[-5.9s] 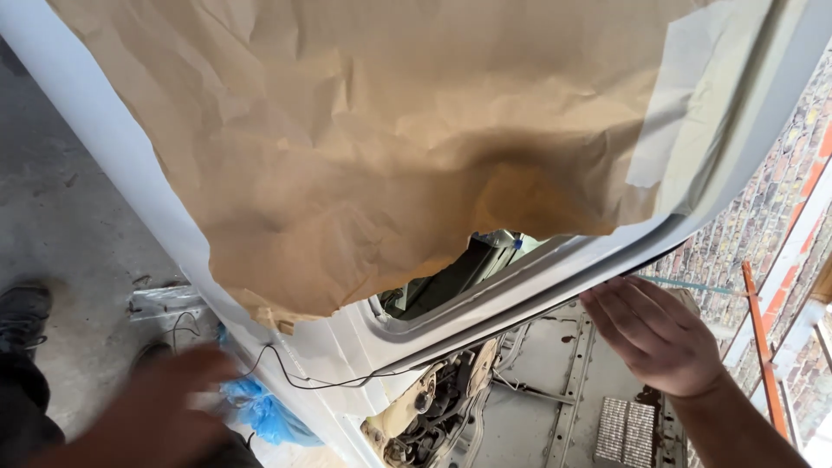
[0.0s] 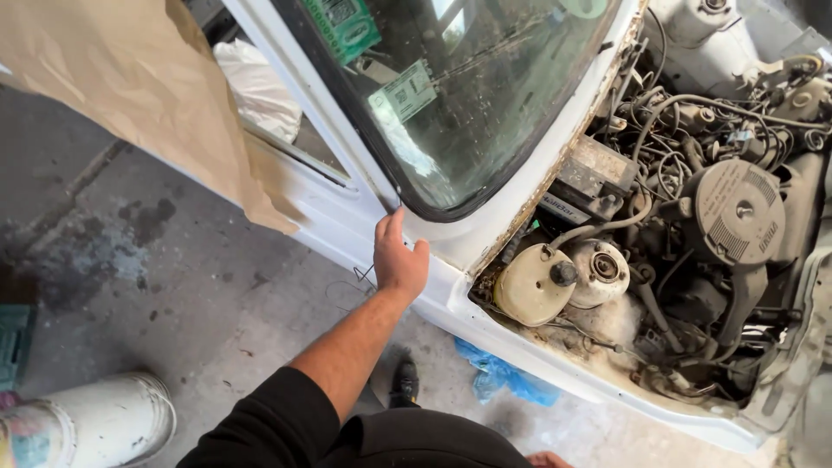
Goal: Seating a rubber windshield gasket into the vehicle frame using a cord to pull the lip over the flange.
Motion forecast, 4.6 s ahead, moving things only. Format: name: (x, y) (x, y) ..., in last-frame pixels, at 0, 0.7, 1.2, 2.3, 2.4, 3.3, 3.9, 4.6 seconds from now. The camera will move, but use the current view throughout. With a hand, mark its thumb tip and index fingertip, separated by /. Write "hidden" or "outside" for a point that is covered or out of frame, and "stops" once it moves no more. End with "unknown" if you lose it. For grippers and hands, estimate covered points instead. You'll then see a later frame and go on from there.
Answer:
thin grey cord: (361, 274) (361, 274) (357, 263) (374, 288) (362, 283) (357, 284) (356, 284) (363, 284)
left hand: (421, 241)/(400, 210) (392, 320)/(392, 315) (386, 326)/(385, 323) (400, 262)/(387, 233) (402, 261)/(387, 229) (405, 251)/(389, 215) (407, 260)/(377, 235) (404, 259)/(380, 233)
right hand: outside/(534, 457) (433, 230)/(428, 218) (422, 222)/(418, 214) (401, 203)/(400, 192) (401, 203)/(401, 188) (413, 207)/(406, 184) (424, 224)/(423, 217) (395, 217)/(399, 212)

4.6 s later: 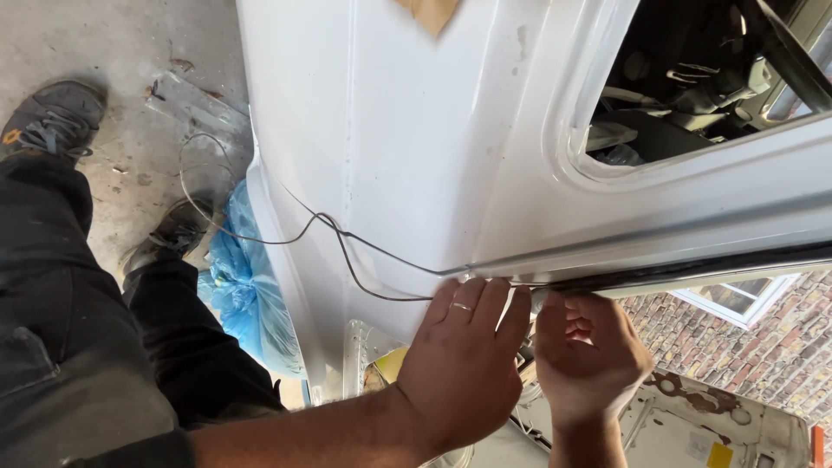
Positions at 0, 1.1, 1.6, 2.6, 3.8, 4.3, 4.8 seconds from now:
thin grey cord: (322, 216) (315, 233) (318, 242) (321, 276) (342, 300) (328, 314) (335, 307)
left hand: (506, 368)/(521, 291) (497, 366)/(523, 287) (495, 368)/(524, 303) (517, 385)/(513, 303) (507, 363)/(509, 314) (520, 366)/(511, 307) (527, 385)/(514, 296)
right hand: (546, 290)/(558, 293) (562, 305)/(567, 307) (541, 287)/(547, 301) (563, 334)/(563, 321) (537, 287)/(553, 287) stops

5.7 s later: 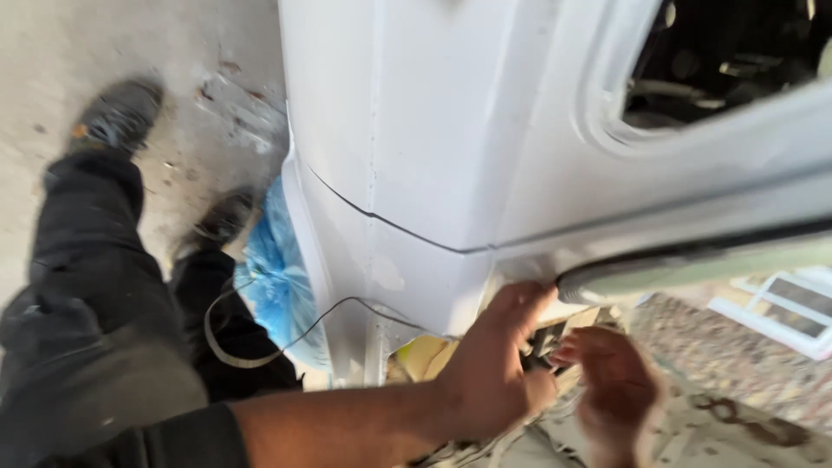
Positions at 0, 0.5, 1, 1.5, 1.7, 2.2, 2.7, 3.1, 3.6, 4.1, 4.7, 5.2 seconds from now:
thin grey cord: (351, 298) (493, 374) (535, 344) (543, 358) (543, 360) (424, 398) (414, 409) (422, 403) (419, 405) (402, 397) (402, 383) (390, 379)
left hand: (539, 369)/(547, 282) (551, 330)/(561, 325) (590, 367)/(586, 355) (577, 360)/(571, 349) (576, 355)/(568, 345) (593, 327)/(557, 324) (615, 349)/(582, 350) (586, 326)/(586, 325) (587, 323)/(578, 323) (609, 339)/(568, 336) (573, 327)/(570, 325) (571, 342)/(571, 338)
right hand: (579, 343)/(572, 333) (512, 342)/(512, 334) (528, 350)/(524, 352) (526, 361)/(523, 369) (534, 359)/(525, 369) (532, 356)/(527, 354) (555, 358)/(545, 362) (544, 355)/(539, 357) (547, 358)/(540, 360) (530, 363)/(524, 363) (534, 350)/(527, 350) (548, 338)/(542, 337)

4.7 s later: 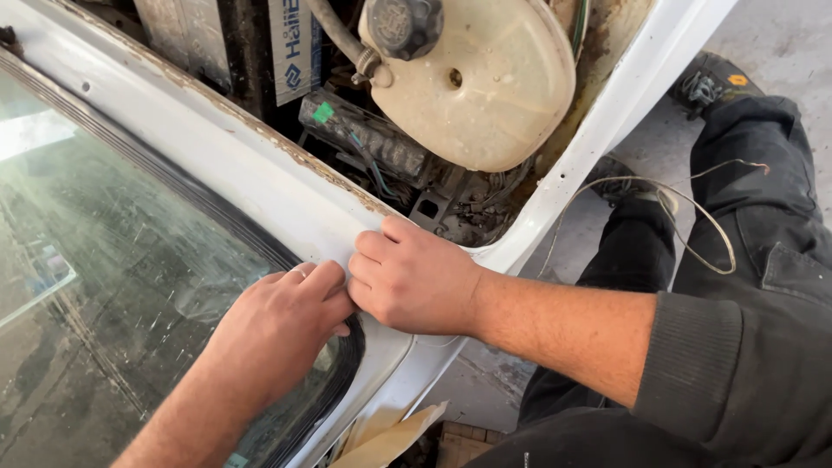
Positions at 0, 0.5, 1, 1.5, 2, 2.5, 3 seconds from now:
thin grey cord: (591, 185) (603, 202) (614, 185) (646, 186) (666, 165) (646, 142) (633, 136)
left hand: (337, 330)/(336, 316) (355, 369)/(346, 348) (330, 350)/(354, 314) (327, 355)/(356, 324) (318, 344)/(354, 301) (321, 342)/(345, 309) (339, 351)/(355, 308)
right hand: (374, 294)/(382, 287) (356, 296)/(355, 270) (357, 277)/(372, 276) (354, 273)/(357, 273) (345, 267)/(349, 263) (349, 281)/(348, 265) (358, 271)/(339, 254)

